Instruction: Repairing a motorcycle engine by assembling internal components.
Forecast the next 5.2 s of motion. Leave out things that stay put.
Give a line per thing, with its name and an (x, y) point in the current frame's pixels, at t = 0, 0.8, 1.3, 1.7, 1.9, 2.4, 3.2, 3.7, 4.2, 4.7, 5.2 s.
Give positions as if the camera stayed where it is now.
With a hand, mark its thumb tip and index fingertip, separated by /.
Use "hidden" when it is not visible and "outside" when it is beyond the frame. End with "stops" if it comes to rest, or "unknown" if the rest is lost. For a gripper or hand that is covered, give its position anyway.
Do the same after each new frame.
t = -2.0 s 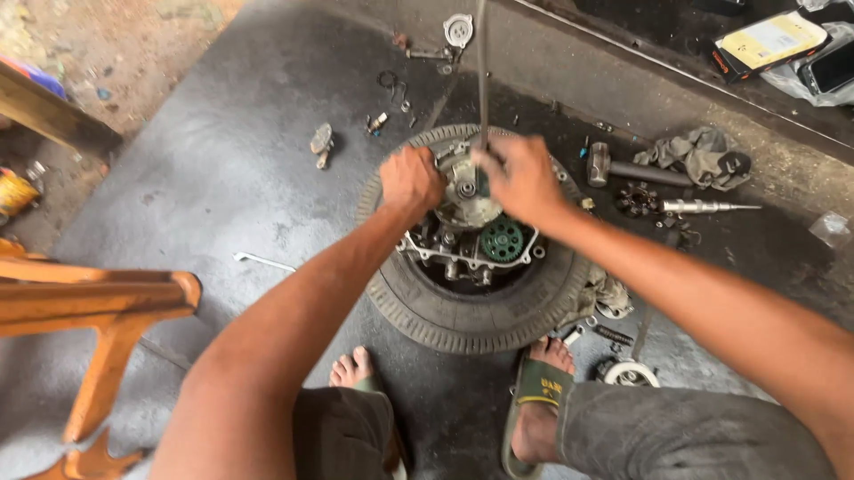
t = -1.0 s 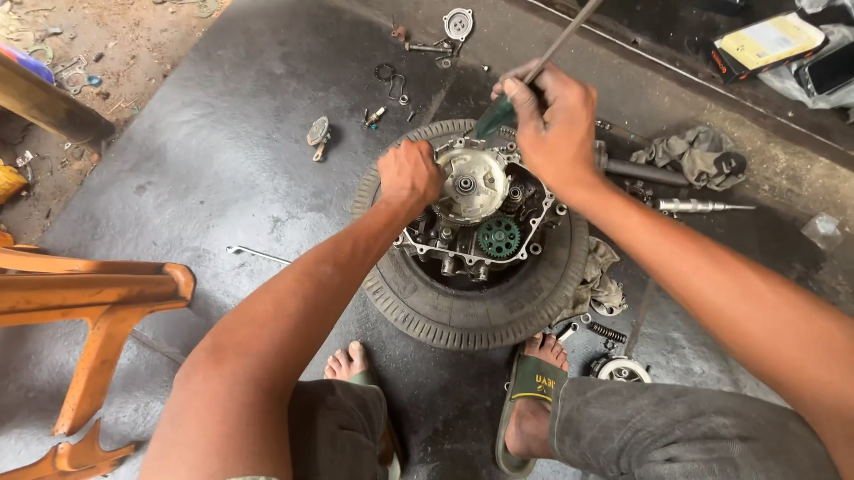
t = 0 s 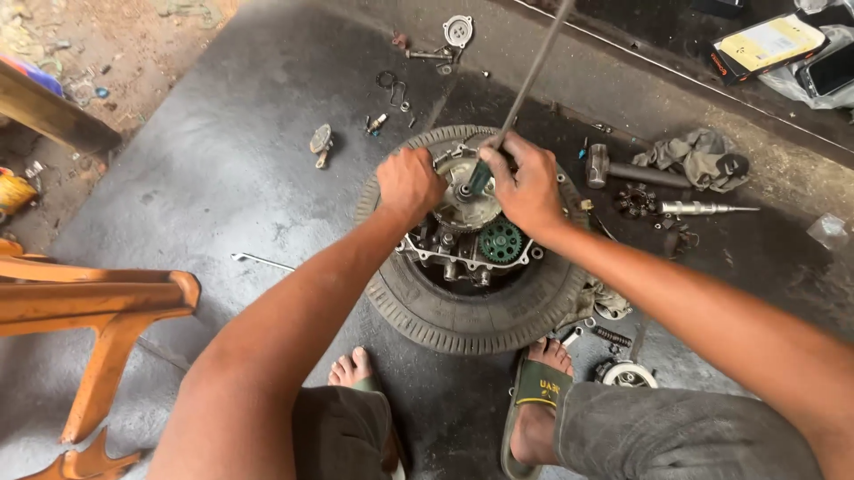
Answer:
long screwdriver with green handle: (516, 107) (581, 44) (603, 111) (608, 115) (558, 130) (573, 127) (544, 129) (593, 119) (574, 134) (529, 139) (557, 120)
left hand: (439, 173)/(423, 171) (455, 191)/(451, 186) (454, 196)/(451, 188) (460, 198)/(450, 187) (456, 195)/(451, 186) (456, 200)/(447, 193) (455, 207)/(446, 196) (449, 205)/(440, 199) stops
right hand: (482, 149)/(485, 149) (538, 68)/(536, 61) (537, 115)/(539, 116) (543, 121)/(544, 125) (500, 155)/(498, 154) (516, 154)/(513, 154) (494, 169)/(492, 166) (524, 136)/(517, 133) (506, 154)/(504, 153) (495, 170)/(494, 168) (505, 160)/(503, 157)

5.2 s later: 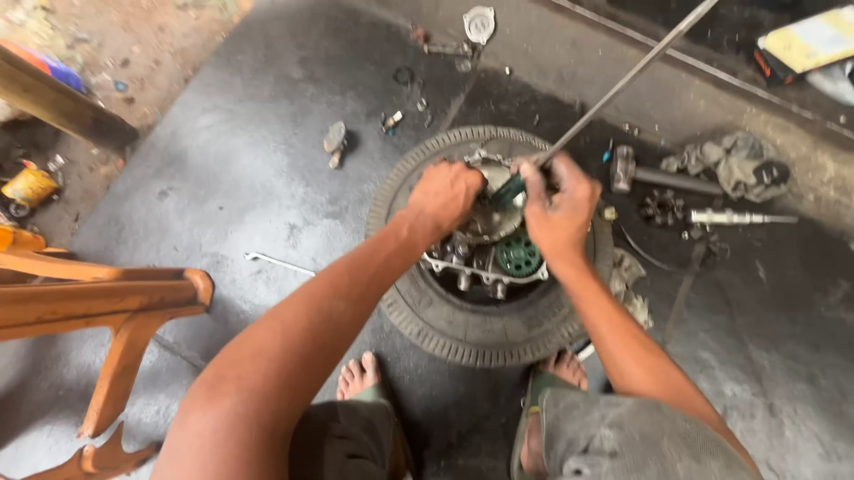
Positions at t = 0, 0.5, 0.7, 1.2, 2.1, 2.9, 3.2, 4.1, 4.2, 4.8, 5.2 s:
long screwdriver with green handle: (584, 120) (595, 137) (561, 138) (536, 150) (616, 164) (611, 128) (579, 177) (586, 234) (596, 223) (587, 213) (574, 231)
left hand: (465, 199)/(466, 197) (468, 198)/(468, 199) (469, 199)/(469, 200) (468, 201)/(470, 203) (476, 226)/(465, 218) (481, 216)/(474, 204) (480, 225)/(488, 214) (548, 239)/(552, 227) (549, 231)/(552, 218) (611, 239)/(596, 190) (595, 248)/(589, 205)
right hand: (527, 162)/(526, 158) (534, 170)/(535, 173) (520, 170)/(520, 171) (510, 187)/(519, 182) (548, 180)/(550, 177) (551, 182)/(551, 178) (617, 242)/(619, 186) (645, 269)/(619, 208) (619, 255)/(620, 197) (608, 179)/(617, 178) (598, 214)/(600, 214)

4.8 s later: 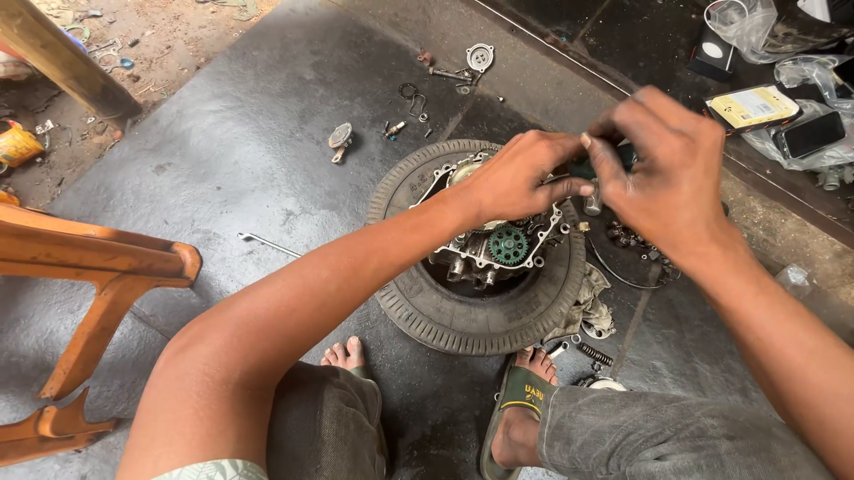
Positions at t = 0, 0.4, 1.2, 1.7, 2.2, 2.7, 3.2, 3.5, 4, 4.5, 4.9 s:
long screwdriver with green handle: (576, 171) (567, 182) (560, 172) (572, 181) (569, 166) (534, 154) (532, 154) (538, 161) (563, 157) (559, 149) (554, 153)
left hand: (592, 195)/(583, 159) (579, 204)/(576, 170) (564, 196)/(570, 167) (585, 189)/(578, 180) (582, 189)/(576, 160) (542, 176)/(540, 147) (550, 175)/(545, 146) (545, 180)/(554, 146) (555, 191)/(551, 154) (560, 182)/(563, 123) (557, 186)/(560, 131)
right hand: (597, 140)/(604, 137) (589, 162)/(593, 157) (575, 162)/(574, 150) (697, 168)/(698, 128) (540, 105)/(559, 60) (524, 105)/(529, 102) (534, 94)/(529, 118) (538, 98)/(543, 118) (536, 162)/(577, 117) (544, 162)/(570, 110) (541, 167)/(560, 119)

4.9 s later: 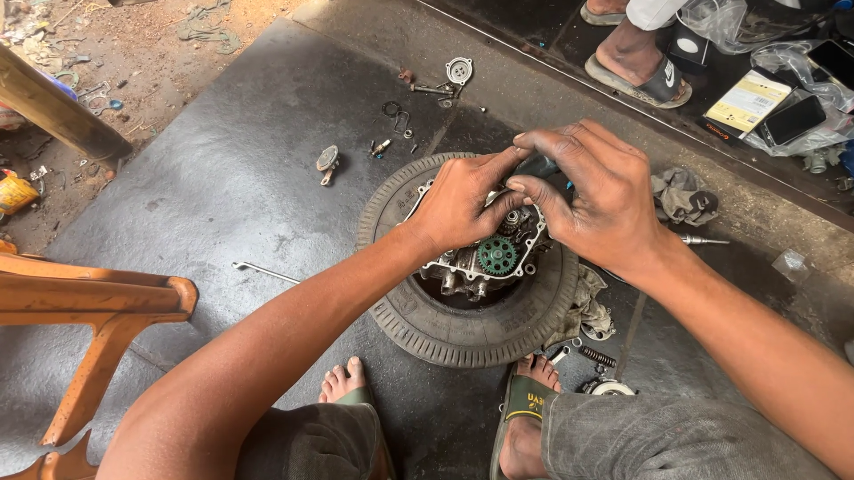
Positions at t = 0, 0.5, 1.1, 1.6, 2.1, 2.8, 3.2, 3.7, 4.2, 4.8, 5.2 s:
long screwdriver with green handle: (524, 171) (519, 172) (527, 174) (523, 172) (486, 169) hidden hidden (576, 209) (555, 182) (535, 157) (539, 150)
left hand: (532, 202)/(531, 149) (529, 204)/(530, 147) (535, 199)/(523, 171) (529, 196)/(522, 166) (499, 198)/(499, 187) (487, 216)/(486, 204) (494, 222)/(500, 214) (549, 226)/(565, 176) (530, 227)/(526, 214) (546, 173)/(514, 161) (553, 180)/(524, 135)
right hand: (510, 187)/(523, 140) (509, 182)/(522, 143) (513, 124)/(538, 59) (479, 63)/(505, 26) (445, 144)/(441, 122) (474, 193)/(468, 184) (496, 203)/(500, 181) (564, 224)/(577, 182) (525, 278)/(532, 254) (498, 254)/(477, 225) (481, 243)/(459, 207)

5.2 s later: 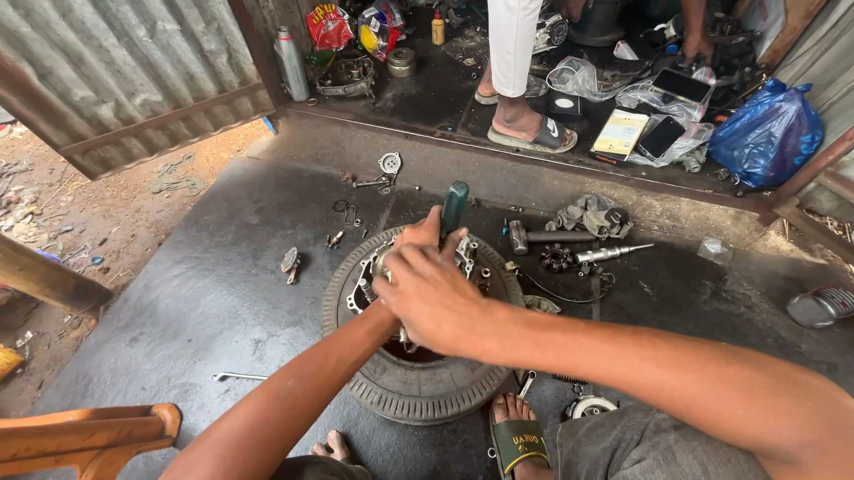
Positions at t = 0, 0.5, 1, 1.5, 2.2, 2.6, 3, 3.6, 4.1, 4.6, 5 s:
long screwdriver with green handle: (450, 220) (451, 218) (450, 218) (456, 224) (459, 225) (458, 224) (458, 222) (459, 230) stops
left hand: (467, 240)/(435, 212) (469, 228)/(445, 230) (468, 228)/(447, 231) (473, 238)/(447, 238) (477, 239)/(449, 235) (477, 239)/(451, 237) (476, 240)/(450, 239) (478, 245)/(455, 237) (477, 244)/(451, 235) (475, 248)/(450, 243) (475, 253)/(451, 243)
right hand: (412, 304)/(386, 279) (418, 330)/(378, 301) (410, 339)/(379, 310) (406, 328)/(381, 309) (411, 340)/(379, 308) (410, 336)/(379, 302) (410, 319)/(382, 293) (411, 336)/(380, 305) (411, 341)/(377, 309) (406, 339)/(376, 307) (405, 336)/(381, 312)

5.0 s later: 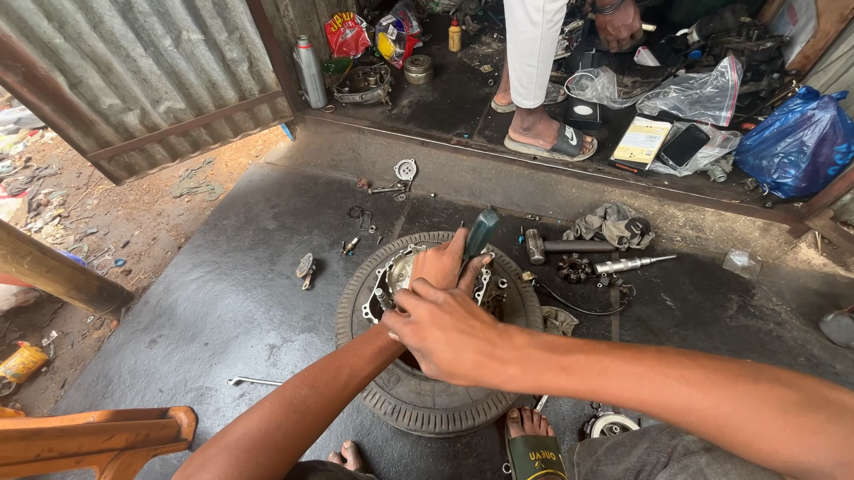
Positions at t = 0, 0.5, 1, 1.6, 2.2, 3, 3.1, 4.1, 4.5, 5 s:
long screwdriver with green handle: (475, 240) (469, 244) (461, 249) (441, 252) (425, 262) (432, 247) (431, 247) (417, 229) (437, 219) (428, 243)
left hand: (490, 260)/(465, 249) (453, 272)/(445, 272) (454, 266)/(444, 266) (438, 255)/(430, 261) (433, 265)/(423, 265) (434, 261)/(425, 262) (434, 262)/(425, 259) (453, 236)/(439, 219) (460, 209)/(454, 215) (459, 249)/(450, 229)
right hand: (418, 343)/(394, 319) (436, 253)/(433, 237) (436, 244)/(430, 237) (414, 243)/(405, 237) (405, 253)/(397, 244) (408, 234)/(400, 228) (410, 232)/(401, 226) (390, 224)/(387, 214) unknown

